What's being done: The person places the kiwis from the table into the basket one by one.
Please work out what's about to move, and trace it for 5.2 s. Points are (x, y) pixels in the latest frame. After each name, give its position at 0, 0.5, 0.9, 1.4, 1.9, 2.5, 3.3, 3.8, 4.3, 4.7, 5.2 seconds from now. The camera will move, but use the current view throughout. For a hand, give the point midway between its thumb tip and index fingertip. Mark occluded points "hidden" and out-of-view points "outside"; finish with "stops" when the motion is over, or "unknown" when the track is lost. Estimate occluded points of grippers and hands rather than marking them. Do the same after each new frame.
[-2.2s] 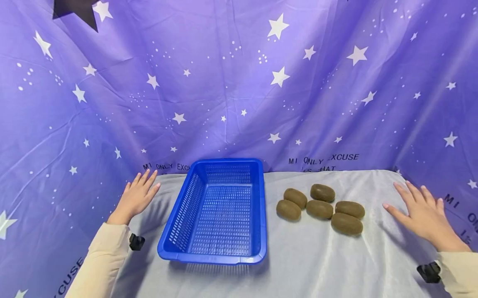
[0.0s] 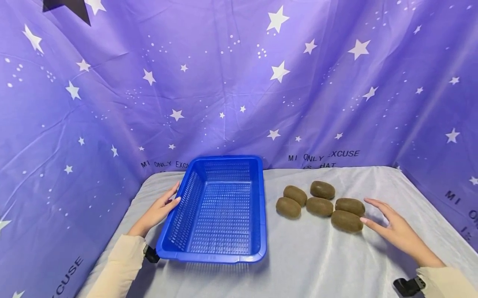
brown kiwi: (347, 221) (347, 221) (347, 221) (347, 221) (347, 221) (345, 221) (343, 216) (331, 211) (323, 207) (314, 204) (298, 199)
right hand: (370, 208) (368, 215) (368, 218) (363, 222) (359, 223) (357, 223) (356, 219) (342, 213) (334, 208) (324, 205) (308, 200)

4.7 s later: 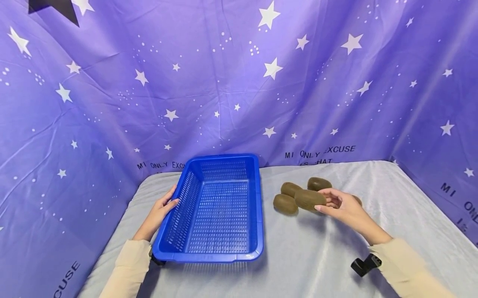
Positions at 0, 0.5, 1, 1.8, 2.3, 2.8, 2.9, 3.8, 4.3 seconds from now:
brown kiwi: (311, 200) (295, 196) (272, 198) (245, 202) (240, 202) (234, 207) (233, 209) (197, 244) (197, 244)
right hand: (321, 201) (305, 197) (282, 199) (254, 203) (247, 203) (240, 208) (240, 210) (250, 213) (275, 208)

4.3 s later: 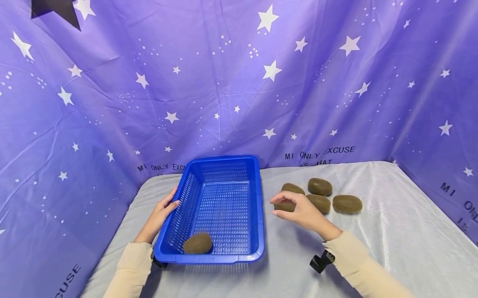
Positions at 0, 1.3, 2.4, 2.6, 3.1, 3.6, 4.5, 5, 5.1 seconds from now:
right hand: (275, 209) (331, 206) (359, 199) (359, 198) (356, 198) (351, 201) (352, 199) stops

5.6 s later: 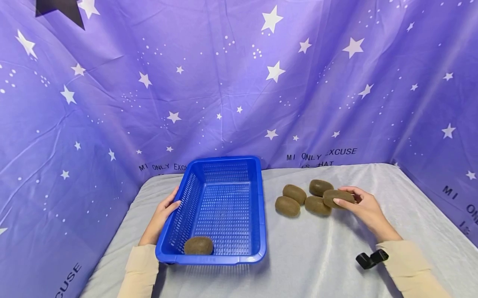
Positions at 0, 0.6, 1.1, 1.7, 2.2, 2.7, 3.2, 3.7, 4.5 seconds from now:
brown kiwi: (338, 199) (325, 198) (310, 198) (289, 198) (273, 199) (262, 201) (254, 202) (247, 204) (243, 209)
right hand: (343, 195) (328, 194) (312, 194) (289, 194) (274, 196) (262, 198) (253, 200) (246, 202) (241, 210)

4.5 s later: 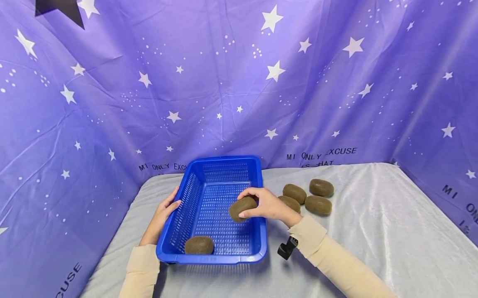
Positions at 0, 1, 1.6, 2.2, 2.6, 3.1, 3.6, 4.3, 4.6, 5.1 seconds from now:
brown kiwi: (243, 209) (227, 236) stops
right hand: (242, 210) (255, 205) (284, 203) (311, 201) (321, 196) (322, 199) (320, 203) (324, 201) (323, 199) (317, 197)

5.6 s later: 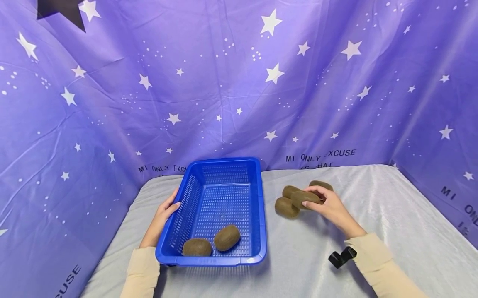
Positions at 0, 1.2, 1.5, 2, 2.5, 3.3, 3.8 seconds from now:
brown kiwi: (305, 199) (284, 197) (278, 195) (265, 194) (253, 200) (249, 208) (235, 205)
right hand: (308, 197) (285, 195) (278, 193) (265, 191) (252, 197) (248, 203) (258, 202)

